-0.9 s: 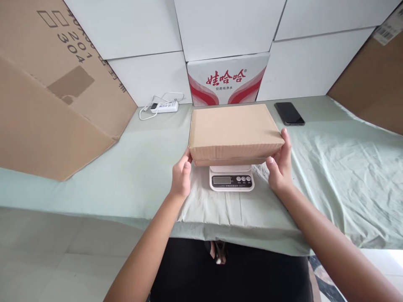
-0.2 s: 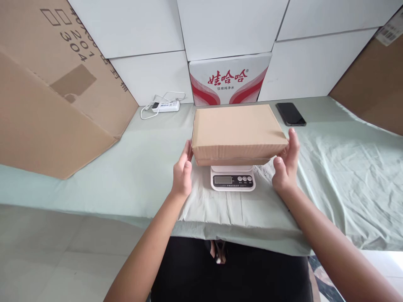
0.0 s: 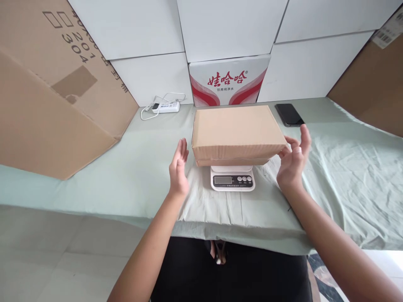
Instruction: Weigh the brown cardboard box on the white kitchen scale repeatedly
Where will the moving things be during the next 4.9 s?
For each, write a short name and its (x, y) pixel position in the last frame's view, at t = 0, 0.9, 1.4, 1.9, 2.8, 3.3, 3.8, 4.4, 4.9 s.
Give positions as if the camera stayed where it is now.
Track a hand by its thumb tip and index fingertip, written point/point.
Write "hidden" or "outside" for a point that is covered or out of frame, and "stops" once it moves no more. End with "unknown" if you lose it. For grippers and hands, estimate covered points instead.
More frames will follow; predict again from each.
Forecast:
brown cardboard box: (237, 135) (238, 134) (228, 112) (229, 116) stops
left hand: (179, 158)/(183, 139) (184, 151)/(197, 138) (191, 114)/(201, 111) (177, 116)/(183, 112) (179, 117)/(189, 116) (194, 120)/(202, 121) stops
right hand: (294, 144)/(299, 126) (297, 135)/(276, 125) (258, 114)/(257, 101) unknown

